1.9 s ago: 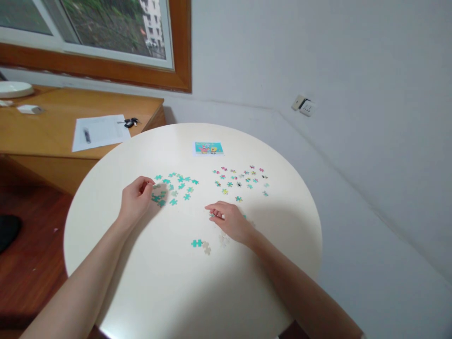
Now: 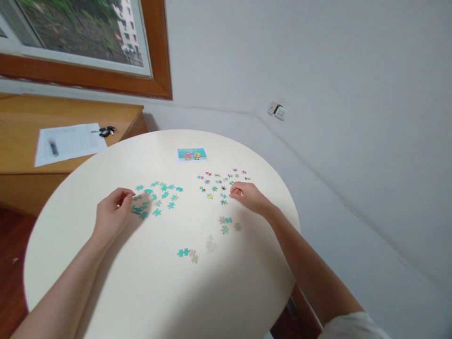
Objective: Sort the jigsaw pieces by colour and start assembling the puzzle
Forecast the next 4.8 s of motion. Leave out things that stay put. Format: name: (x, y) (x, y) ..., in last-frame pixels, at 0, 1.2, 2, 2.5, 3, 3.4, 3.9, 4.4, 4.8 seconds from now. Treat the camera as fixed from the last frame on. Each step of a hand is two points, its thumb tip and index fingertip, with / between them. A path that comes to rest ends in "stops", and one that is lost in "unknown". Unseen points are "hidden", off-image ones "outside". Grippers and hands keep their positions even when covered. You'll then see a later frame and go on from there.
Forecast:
right hand: (230, 194)/(231, 196) (219, 200)/(217, 199) (201, 178)/(197, 179) (208, 181)/(207, 180) (209, 180)/(209, 180) (209, 175)/(208, 179) (212, 177)/(210, 181) (229, 175)/(224, 176) (241, 179)/(235, 175)

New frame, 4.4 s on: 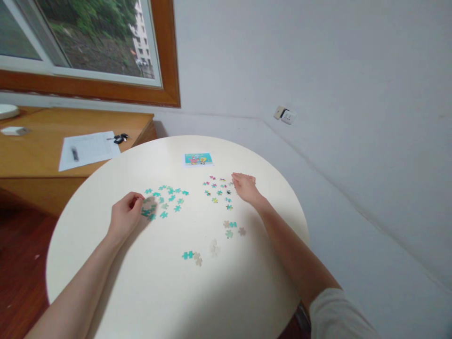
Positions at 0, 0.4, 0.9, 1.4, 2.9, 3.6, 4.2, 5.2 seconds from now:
left hand: (140, 201)/(144, 202) (139, 202)/(142, 202) (136, 202)/(139, 201) (136, 202)/(138, 201) (226, 189)/(224, 182) (227, 193)/(226, 185) (228, 192)/(227, 184) (211, 188)/(211, 191)
right hand: (234, 180)/(229, 181) (246, 184)/(240, 180) (250, 187)/(243, 183) (250, 189)/(242, 183) (234, 185)/(231, 182) (232, 188)/(228, 186) (235, 185)/(230, 183) (242, 179)/(239, 177)

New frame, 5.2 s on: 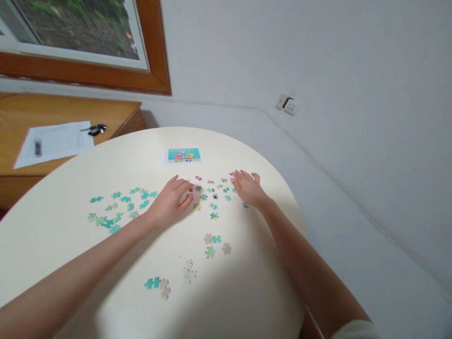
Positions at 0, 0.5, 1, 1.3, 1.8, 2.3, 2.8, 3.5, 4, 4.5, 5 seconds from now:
turquoise jigsaw piece: (216, 239) (216, 239) (216, 242) (215, 238) (155, 227) (142, 236) stops
yellow and black jigsaw piece: (208, 238) (208, 238) (208, 238) (208, 238) hidden hidden hidden (209, 240) (196, 234) stops
left hand: (192, 193)/(194, 195) (159, 223)/(155, 228) (153, 229)/(147, 234) (138, 215)/(133, 219) (106, 195)/(104, 201) (107, 195)/(104, 202) (111, 198)/(108, 204) (121, 203)/(117, 211) stops
right hand: (233, 179)/(230, 176) (227, 225)/(224, 229) (222, 243)/(219, 244) (219, 237)/(218, 240) (158, 222)/(153, 229) (147, 234)/(144, 235) (162, 224)/(165, 223) (211, 241)/(213, 237) (200, 233)/(198, 237) (204, 231)/(197, 235) (199, 236)/(198, 236)

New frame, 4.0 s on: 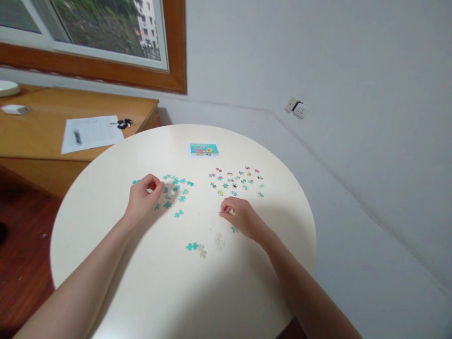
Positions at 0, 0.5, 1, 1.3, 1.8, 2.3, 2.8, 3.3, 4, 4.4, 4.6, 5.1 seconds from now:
yellow and black jigsaw piece: (222, 214) (221, 214) (221, 215) (234, 202) (245, 195) stops
pale green jigsaw piece: (234, 229) (234, 229) (234, 229) (234, 229) (234, 229) (234, 229) (234, 229) (234, 227) (234, 228) (215, 217) (202, 205) (165, 218)
left hand: (162, 184)/(159, 190) (162, 184)/(159, 190) (162, 184)/(159, 190) (162, 184)/(159, 190) (162, 184)/(159, 191) (162, 185)/(159, 191) (162, 185)/(159, 190) (164, 187)/(161, 192) (164, 187)/(160, 192) (163, 186)/(161, 191) (160, 183)/(158, 189) (143, 175)/(141, 180)
right hand: (224, 214)/(224, 217) (227, 213)/(222, 215) (222, 217)/(222, 217) (234, 203)/(235, 204) (243, 194)/(245, 194) (244, 194)/(247, 194) (242, 202)/(247, 205) (236, 232)/(237, 228) (235, 233)/(234, 229) (217, 217)/(216, 221) (203, 204)/(203, 210) (163, 215)/(167, 218)

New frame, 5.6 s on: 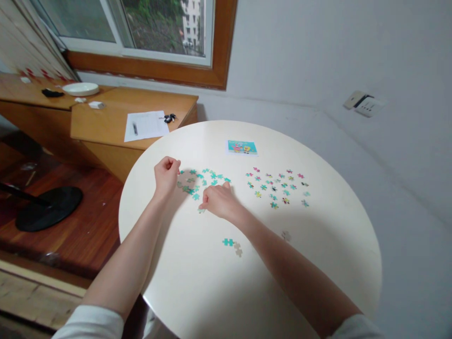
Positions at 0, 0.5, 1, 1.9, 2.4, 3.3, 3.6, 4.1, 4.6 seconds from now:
pale green jigsaw piece with tan back: (286, 235) (285, 236) (285, 236) (292, 234) (292, 235) (230, 203) (224, 203) stops
left hand: (177, 162)/(176, 168) (185, 167)/(183, 171) (200, 178)/(198, 183) (199, 178)/(195, 182) (201, 178)/(196, 181) (175, 164)/(174, 168) (172, 161)/(171, 166) (173, 161)/(173, 166) (181, 166)/(180, 170)
right hand: (199, 208)/(206, 208) (251, 215)/(257, 220) (283, 238)/(280, 235) (297, 237)/(287, 237) (290, 239)/(289, 234) (228, 202)/(229, 203) (221, 202)/(223, 201) (223, 201)/(229, 196) (261, 236)/(260, 231)

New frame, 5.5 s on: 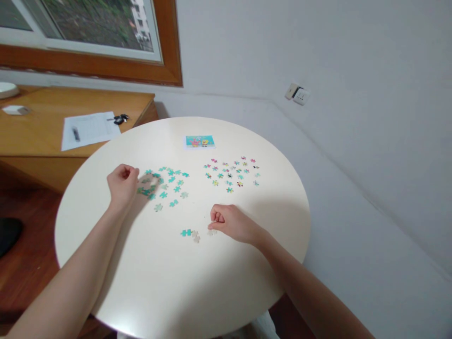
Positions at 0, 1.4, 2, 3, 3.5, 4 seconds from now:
teal and pink jigsaw piece with pale back: (211, 226) (191, 198) (216, 185) (249, 184) stops
left hand: (137, 171)/(136, 175) (193, 198)/(190, 200) (193, 196)/(188, 200) (186, 190)/(181, 194) (188, 196)/(182, 199) (189, 197)/(181, 200)
right hand: (210, 228)/(214, 226) (200, 194)/(193, 198) (216, 186)/(218, 193) (249, 182)/(251, 179) (224, 206)/(225, 203) (214, 237)/(217, 233)

